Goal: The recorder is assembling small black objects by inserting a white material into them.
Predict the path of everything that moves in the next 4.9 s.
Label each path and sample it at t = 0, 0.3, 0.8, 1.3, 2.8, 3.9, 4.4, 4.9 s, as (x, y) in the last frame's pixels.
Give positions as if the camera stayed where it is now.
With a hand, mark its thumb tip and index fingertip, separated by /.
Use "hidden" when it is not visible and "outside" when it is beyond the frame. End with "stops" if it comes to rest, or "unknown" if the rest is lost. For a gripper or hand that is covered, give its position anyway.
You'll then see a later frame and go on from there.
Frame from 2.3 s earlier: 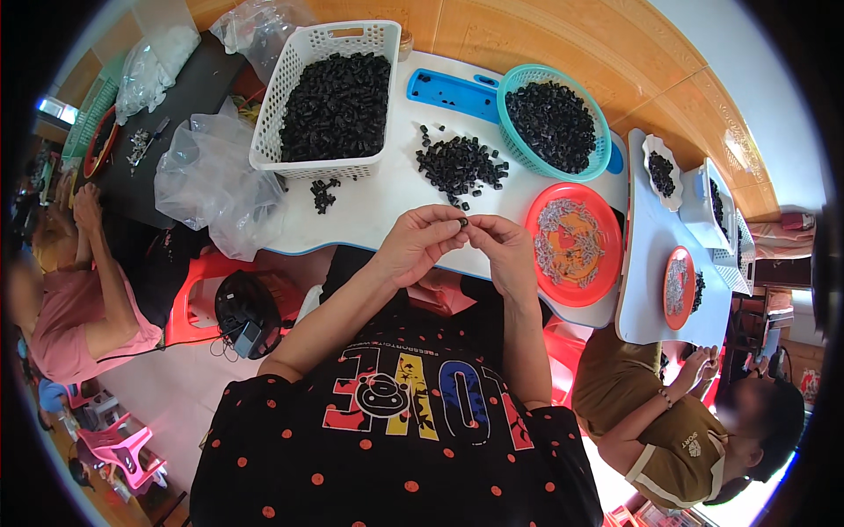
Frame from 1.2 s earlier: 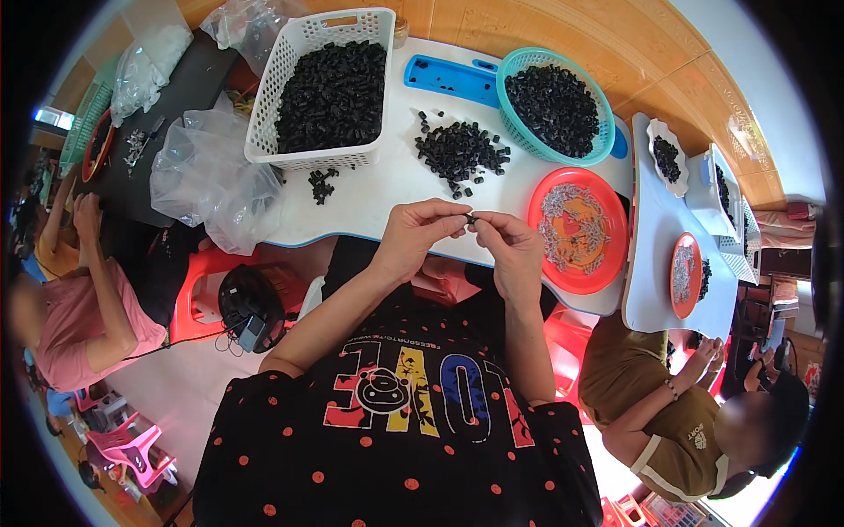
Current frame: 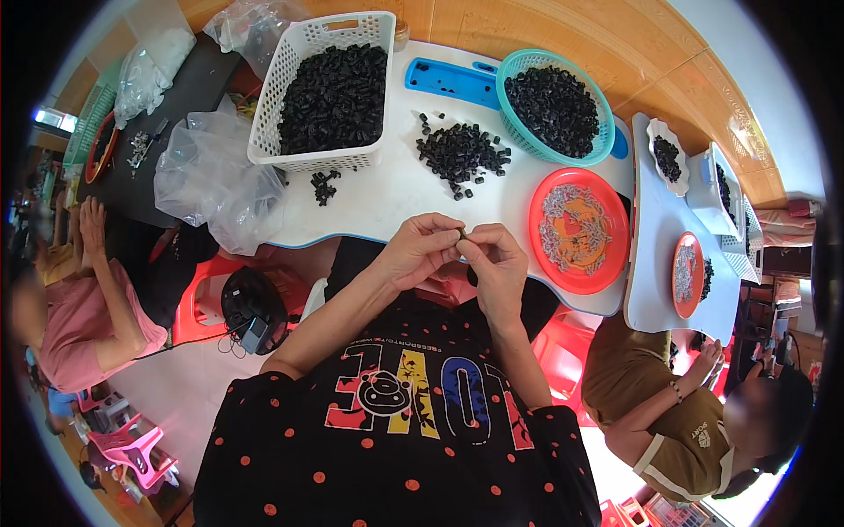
small black plastic shell: (468, 194) (468, 194) (468, 194) (468, 194) (468, 194) (478, 253) stops
left hand: (451, 234)/(458, 225) (452, 240)/(461, 218) (452, 240)/(460, 224) (450, 241)/(455, 232) (360, 122)/(355, 94) (468, 252)/(476, 247) stops
right hand: (461, 246)/(467, 237) (454, 255)/(451, 228) (459, 255)/(459, 233) (462, 255)/(466, 243) (475, 203)/(480, 193) (584, 264)/(587, 259) (589, 265)/(589, 260) (592, 258)/(596, 253)

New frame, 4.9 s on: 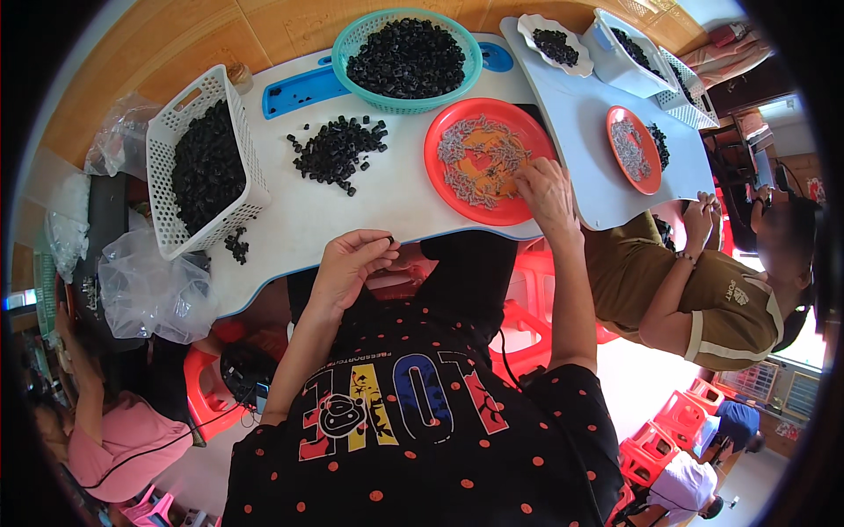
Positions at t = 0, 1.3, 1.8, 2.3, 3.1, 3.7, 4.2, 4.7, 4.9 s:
small black plastic shell: (392, 240) (392, 243) (394, 244) (397, 227) (373, 253) (361, 241) (340, 247) (331, 236) (330, 233)
small white insert: hidden hidden hidden (424, 216) (370, 258) hidden hidden hidden hidden
left hand: (382, 242)/(388, 235) (382, 246)/(388, 239) (383, 247)/(388, 240) (382, 235)/(389, 224) (355, 266)/(359, 254) (346, 252)/(349, 241) (328, 256)/(331, 247) (318, 244)/(321, 235) (317, 242)/(319, 233)
right hand: (520, 181)/(521, 175) (506, 179)/(504, 173) (512, 172)/(511, 164) (432, 217)/(432, 206) (376, 264)/(373, 253) (369, 242)/(360, 231) (371, 180)/(361, 170) (398, 193)/(399, 185) (392, 200)/(392, 192)

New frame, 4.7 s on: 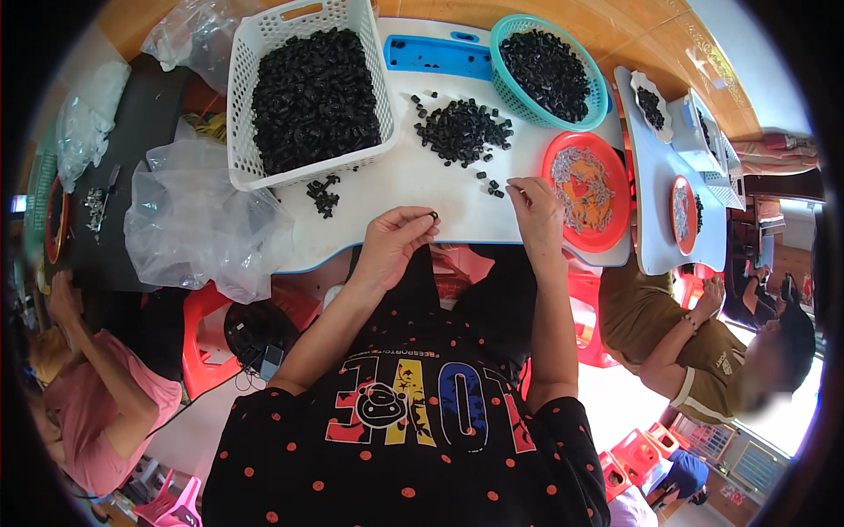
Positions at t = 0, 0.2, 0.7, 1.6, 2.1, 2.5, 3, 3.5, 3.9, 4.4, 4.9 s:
small black plastic shell: (434, 215) (435, 212) (464, 225) (494, 222) (489, 227) (491, 241) (497, 234) hidden hidden hidden hidden
small black plastic cap: (498, 194) (495, 190) (477, 227) (499, 222) (493, 229) (495, 241) (501, 237) hidden hidden hidden hidden
small black plastic shell: hidden hidden hidden (503, 194) (503, 194) (503, 194) (503, 194) (490, 197) (511, 225) (503, 235) (496, 237)
left hand: (424, 221)/(429, 212) (425, 218)/(429, 209) (453, 233)/(458, 217) (485, 228)/(491, 215) (479, 227)/(488, 215) (480, 233)/(484, 220) (487, 233)/(491, 212) (431, 180)/(435, 163) (504, 235)/(509, 221) (498, 241)/(499, 228) (492, 243)/(493, 232)
right hand: (511, 194)/(513, 187) (500, 198)/(502, 190) (488, 228)/(480, 222) (507, 228)/(502, 215) (495, 239)/(497, 226) (497, 249)/(492, 227) (506, 232)/(498, 216) (497, 206)/(498, 199) (519, 234)/(506, 229) (608, 224)/(609, 220) (593, 215)/(593, 213)

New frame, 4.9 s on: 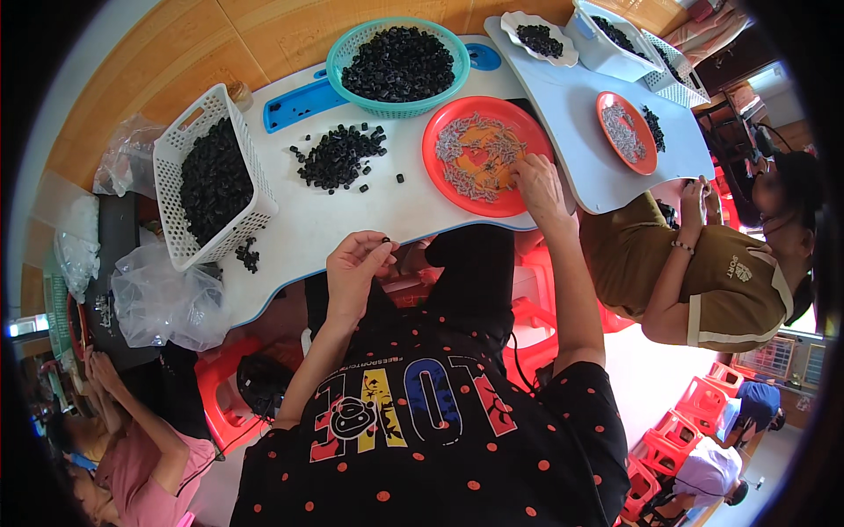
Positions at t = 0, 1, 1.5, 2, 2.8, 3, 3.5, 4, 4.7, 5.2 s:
small black plastic shell: (386, 240) (394, 233) (366, 235) (344, 239) (366, 244) (369, 243) (367, 245) stops
small black plastic cap: hidden hidden hidden (346, 188) (370, 242) (373, 242) (371, 244) stops
left hand: (386, 246)/(386, 236) (388, 242)/(394, 227) (364, 242)/(366, 230) (340, 248)/(343, 236) (359, 250)/(367, 237) (362, 251)/(370, 236) (360, 246)/(369, 232) (361, 244)/(364, 234) (365, 250)/(376, 238) (360, 247)/(370, 234)
right hand: (515, 176)/(515, 174) (405, 233)/(398, 221) (388, 205)/(379, 195) (352, 192)/(347, 184) (379, 244)/(373, 236) (381, 243)/(375, 235) (378, 250)/(374, 239) (376, 253)/(372, 235) (377, 258)/(363, 238) (376, 257)/(359, 238)

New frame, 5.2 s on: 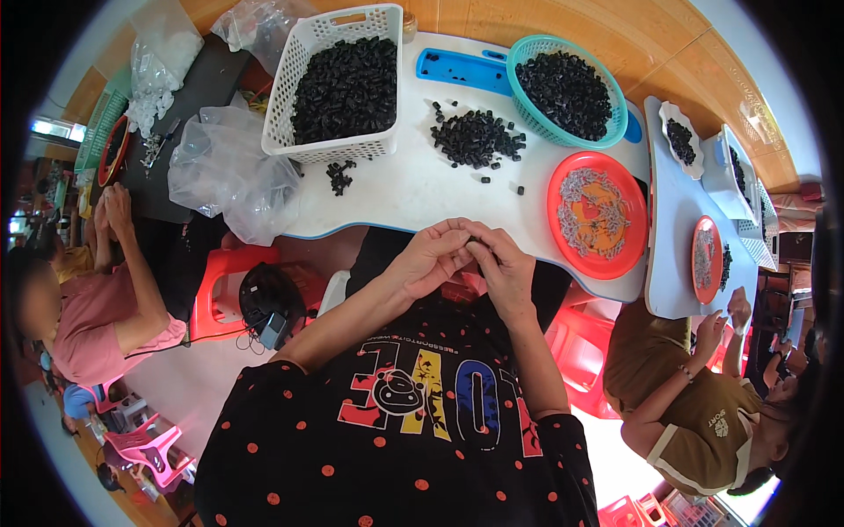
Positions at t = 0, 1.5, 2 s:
left hand: (462, 231)/(475, 225) (457, 242)/(468, 227) (346, 94)/(353, 79)
right hand: (471, 248)/(468, 223) (464, 256)/(461, 235) (511, 194)/(518, 183)

